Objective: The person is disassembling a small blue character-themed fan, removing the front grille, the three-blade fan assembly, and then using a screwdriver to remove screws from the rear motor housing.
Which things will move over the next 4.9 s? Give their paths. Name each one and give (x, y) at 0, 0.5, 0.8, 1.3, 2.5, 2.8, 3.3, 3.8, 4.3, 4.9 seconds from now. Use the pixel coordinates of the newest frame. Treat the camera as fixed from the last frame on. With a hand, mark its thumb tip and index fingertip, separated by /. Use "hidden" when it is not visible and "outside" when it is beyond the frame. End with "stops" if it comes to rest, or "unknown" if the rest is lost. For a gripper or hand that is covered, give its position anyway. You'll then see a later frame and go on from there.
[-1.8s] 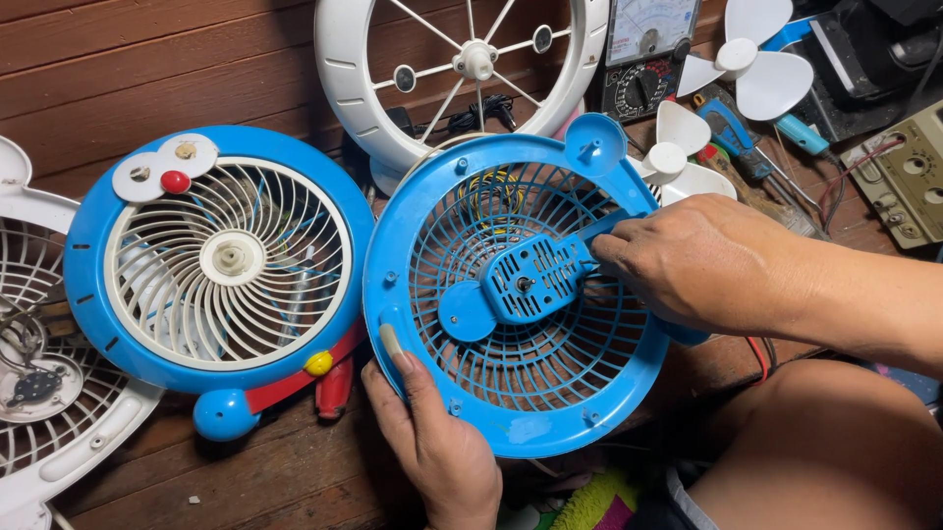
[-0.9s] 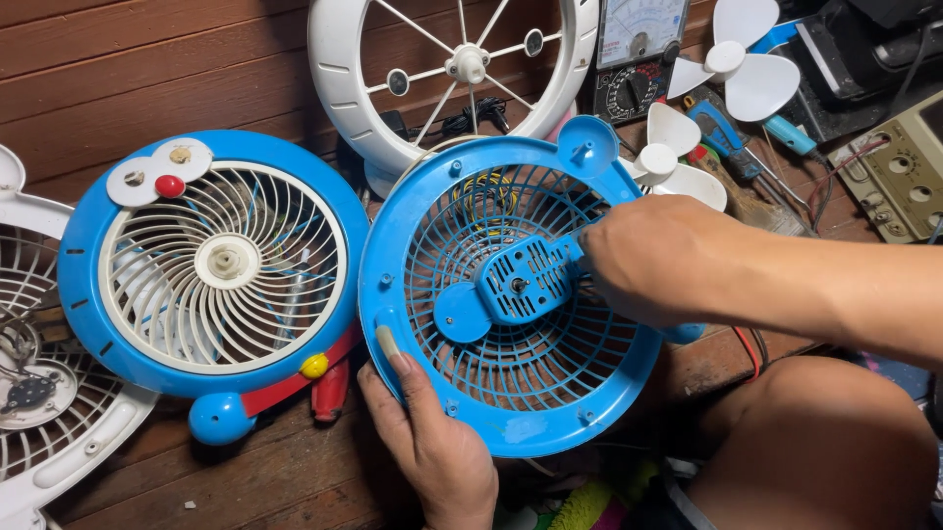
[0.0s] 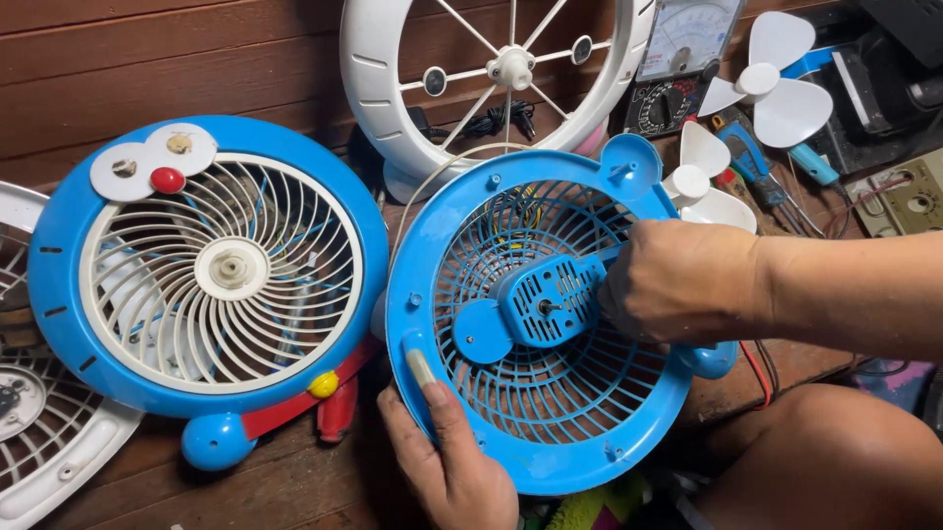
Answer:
left hand: (437, 395)/(409, 379) (432, 393)/(409, 367) (433, 391)/(397, 372) (425, 387)/(406, 345) (424, 376)/(396, 330) (423, 376)/(403, 332) (422, 371)/(398, 325) (422, 375)/(401, 329) (425, 375)/(394, 331) (422, 375)/(388, 335)
right hand: (635, 298)/(643, 296) (618, 281)/(658, 280) (662, 292)/(661, 294) (651, 283)/(663, 285) (618, 288)/(602, 275) (637, 293)/(598, 277) (664, 296)/(635, 290) (681, 303)/(643, 284) (676, 298)/(637, 282) (678, 301)/(624, 275)

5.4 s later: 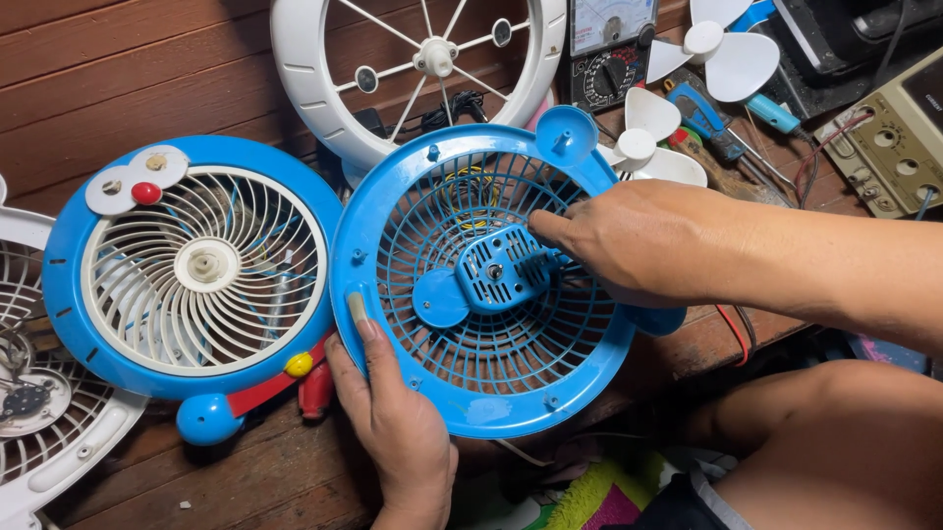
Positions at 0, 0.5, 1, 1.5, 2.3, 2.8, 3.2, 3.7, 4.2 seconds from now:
left hand: (359, 330)/(340, 299) (360, 329)/(341, 297) (362, 327)/(341, 293) (357, 324)/(340, 292) (329, 319)/(326, 282) (335, 325)/(324, 295) (336, 326)/(329, 291) (339, 330)/(334, 300) (338, 334)/(331, 301)
right hand: (604, 249)/(553, 230) (592, 254)/(559, 233) (606, 254)/(561, 233) (603, 251)/(590, 251) (644, 265)/(647, 248) (587, 273)/(592, 200) (520, 323)/(486, 231) (526, 315)/(494, 226) (524, 323)/(498, 234)

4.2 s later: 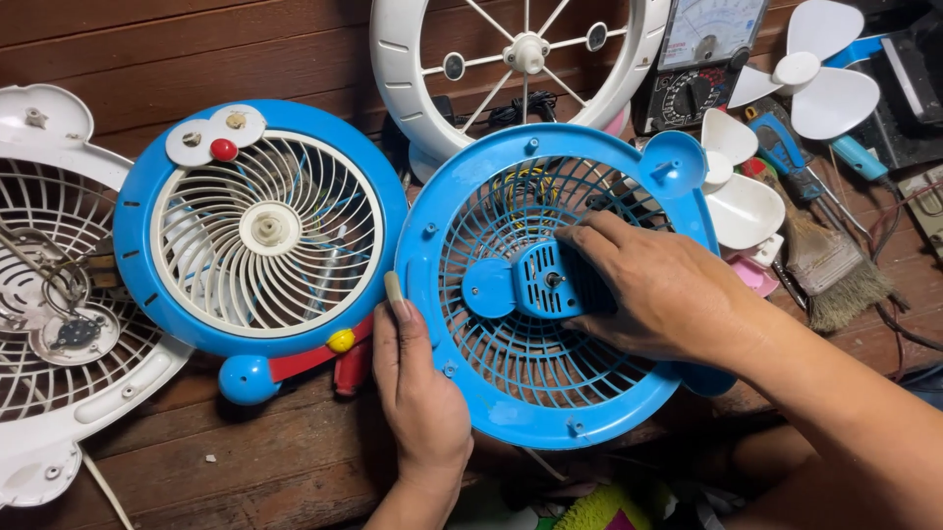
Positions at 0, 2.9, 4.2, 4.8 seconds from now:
blue fan rear housing with motor: (553, 283) (572, 284) (573, 265) (571, 268)
blue and black screwdriver: (793, 165) (793, 165) (781, 134) (929, 90)
left hand: (396, 310)/(386, 277) (426, 442)/(398, 350) (471, 291)/(425, 254) (466, 288)/(432, 254)
right hand: (574, 328)/(562, 235) (729, 212)/(742, 185) (758, 141)/(795, 130) outside/(930, 19)

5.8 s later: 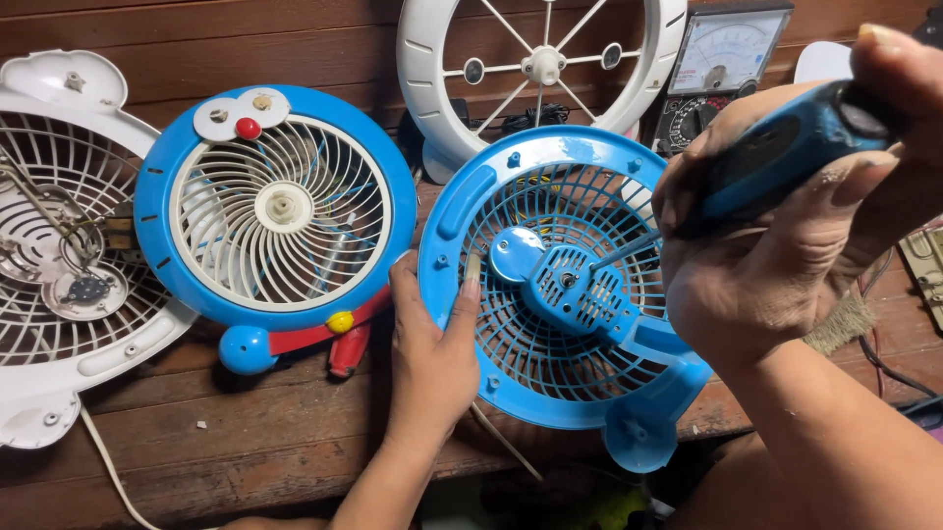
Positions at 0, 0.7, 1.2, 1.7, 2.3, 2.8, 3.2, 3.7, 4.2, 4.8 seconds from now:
blue and black screwdriver: (729, 184) (731, 194) (722, 184) (804, 178) (737, 147) (740, 186) (750, 189) (742, 193) (761, 177) (787, 177)
right hand: (886, 166)/(872, 57) (905, 142)/(850, 99) (810, 148)/(783, 111) (824, 138)/(798, 102) (770, 88)/(789, 50) (788, 157)/(786, 126) outside/(761, 88) outside/(731, 85) outside/(752, 69) outside/(840, 69)

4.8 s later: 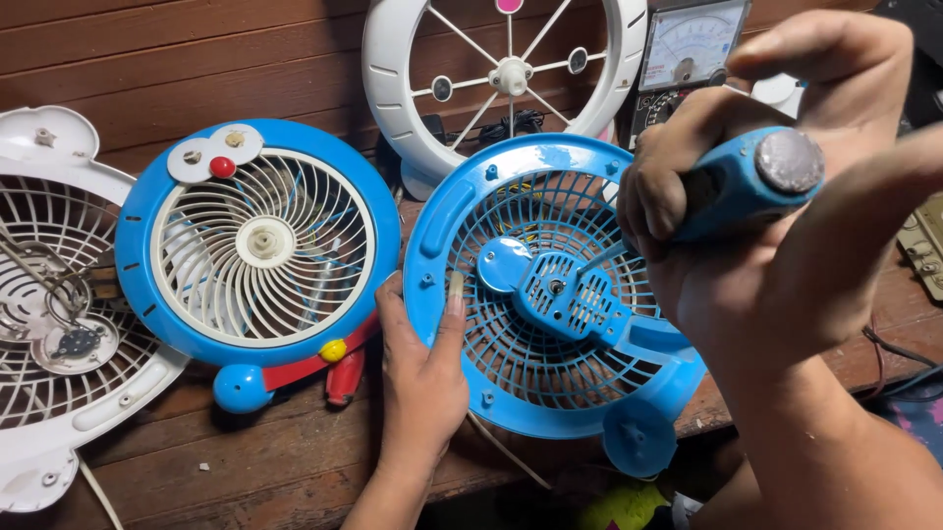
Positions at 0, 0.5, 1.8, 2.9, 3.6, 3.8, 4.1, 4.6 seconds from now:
blue and black screwdriver: (704, 199) (733, 194) (657, 167) (678, 153) (733, 179) (678, 176) (724, 176) (709, 179)
left hand: (453, 296)/(429, 272) (452, 293)/(429, 269) (450, 295)/(424, 270) (450, 342)/(424, 316) (482, 369)/(437, 345) (482, 369)/(438, 346) (480, 375)/(438, 350) (478, 379)/(436, 354)
right hand: (884, 132)/(764, 73) (927, 131)/(770, 67) (815, 80)/(641, 102) (851, 65)/outside outside/(786, 29) (756, 124)/(767, 73) outside/(759, 3) outside/(737, 2)

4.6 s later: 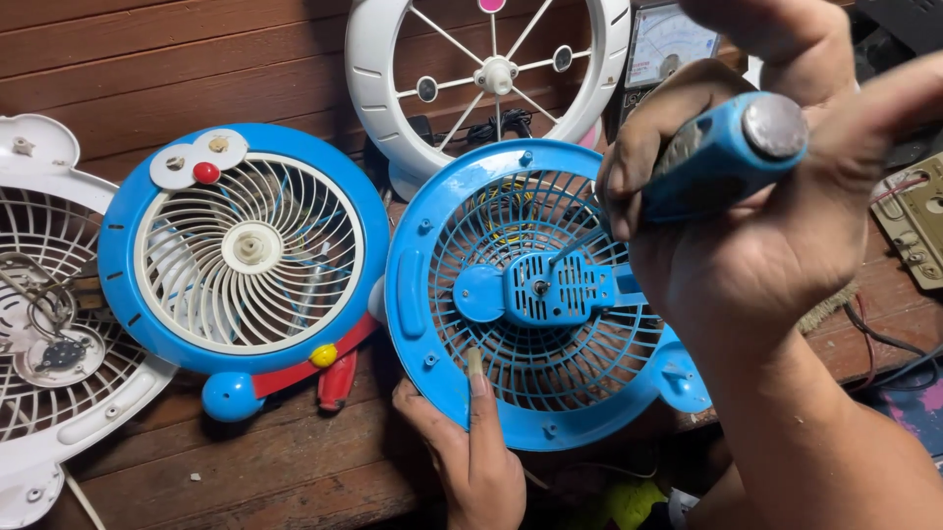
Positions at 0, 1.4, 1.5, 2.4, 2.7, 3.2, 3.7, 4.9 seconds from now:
blue and black screwdriver: (685, 177) (745, 190) (735, 190) (678, 233) (691, 258) (649, 243) (670, 231) (642, 252)
left hand: (469, 381)/(427, 358) (441, 364)/(416, 337) (438, 359)/(410, 328) (430, 345)/(412, 311) (428, 346)/(409, 312) (429, 345)/(411, 309) (428, 346)/(413, 312) (429, 350)/(412, 317)
right hand: (926, 90)/outside (907, 140)/(786, 92) (915, 132)/(808, 56) (816, 194)/(775, 139) (856, 208)/(762, 194) (761, 219)/(714, 162) (774, 176)/(734, 140) (716, 249)/(684, 184)

